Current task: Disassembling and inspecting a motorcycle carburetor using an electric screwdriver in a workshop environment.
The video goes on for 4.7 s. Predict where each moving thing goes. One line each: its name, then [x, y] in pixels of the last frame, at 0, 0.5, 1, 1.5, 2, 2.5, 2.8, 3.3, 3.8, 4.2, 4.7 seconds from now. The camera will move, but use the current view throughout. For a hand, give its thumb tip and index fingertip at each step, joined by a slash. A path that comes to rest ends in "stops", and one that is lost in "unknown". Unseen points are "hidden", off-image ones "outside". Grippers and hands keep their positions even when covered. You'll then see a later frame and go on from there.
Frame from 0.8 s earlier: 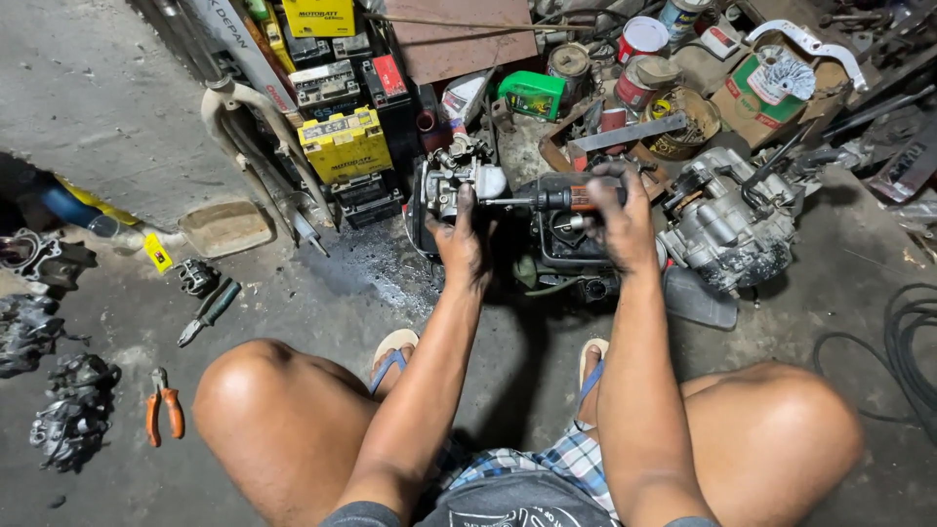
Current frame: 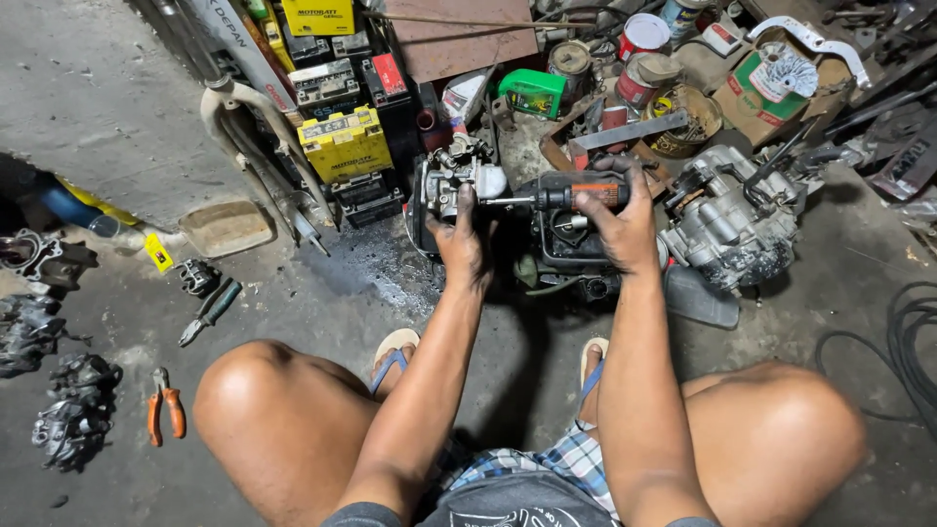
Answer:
silver metal carburetor: [463, 181] [464, 182] [465, 179] [466, 180] [465, 176] [468, 177] [466, 178] [471, 177] [478, 187] stops
orange and black screwdriver: [568, 196] [570, 198] [572, 191] [570, 196] [572, 194] [573, 194] [573, 195] [607, 181] [574, 205] [547, 198] [544, 196]
left hand: [470, 182]/[434, 204] [472, 190]/[437, 211] [482, 196]/[437, 205] [471, 190]/[435, 201] [472, 188]/[435, 197] [475, 188]/[438, 199] [472, 189]/[438, 204] [480, 187]/[442, 202] [484, 195]/[440, 210] [494, 201]/[446, 215] [492, 198]/[447, 215]
right hand: [573, 199]/[593, 172] [581, 188]/[598, 171] [595, 178]/[597, 168] [592, 190]/[608, 170] [607, 177]/[615, 167] [610, 174]/[609, 167] [606, 177]/[609, 166] [645, 167]/[650, 169] [541, 202]/[548, 191] [512, 223]/[510, 211] [512, 219]/[511, 211]

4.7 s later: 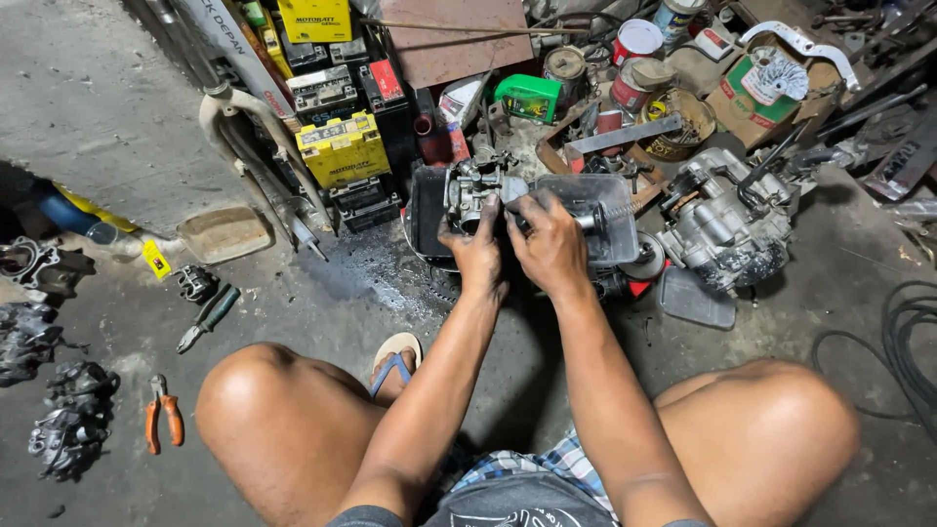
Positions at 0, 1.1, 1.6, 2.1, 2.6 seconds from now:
silver metal carburetor: [482, 193] [473, 187] [475, 189] [463, 186] [466, 184]
orange and black screwdriver: [542, 198] [596, 202] [610, 189] [563, 187] hidden
left hand: [490, 200]/[446, 218] [483, 190]/[441, 212] [483, 191]/[442, 212] [471, 188]/[437, 208] [477, 187]/[437, 207]
right hand: [511, 221]/[509, 213] [580, 209]/[582, 203] [592, 193]/[593, 183] [568, 184]/[593, 182] [515, 249]/[517, 231]

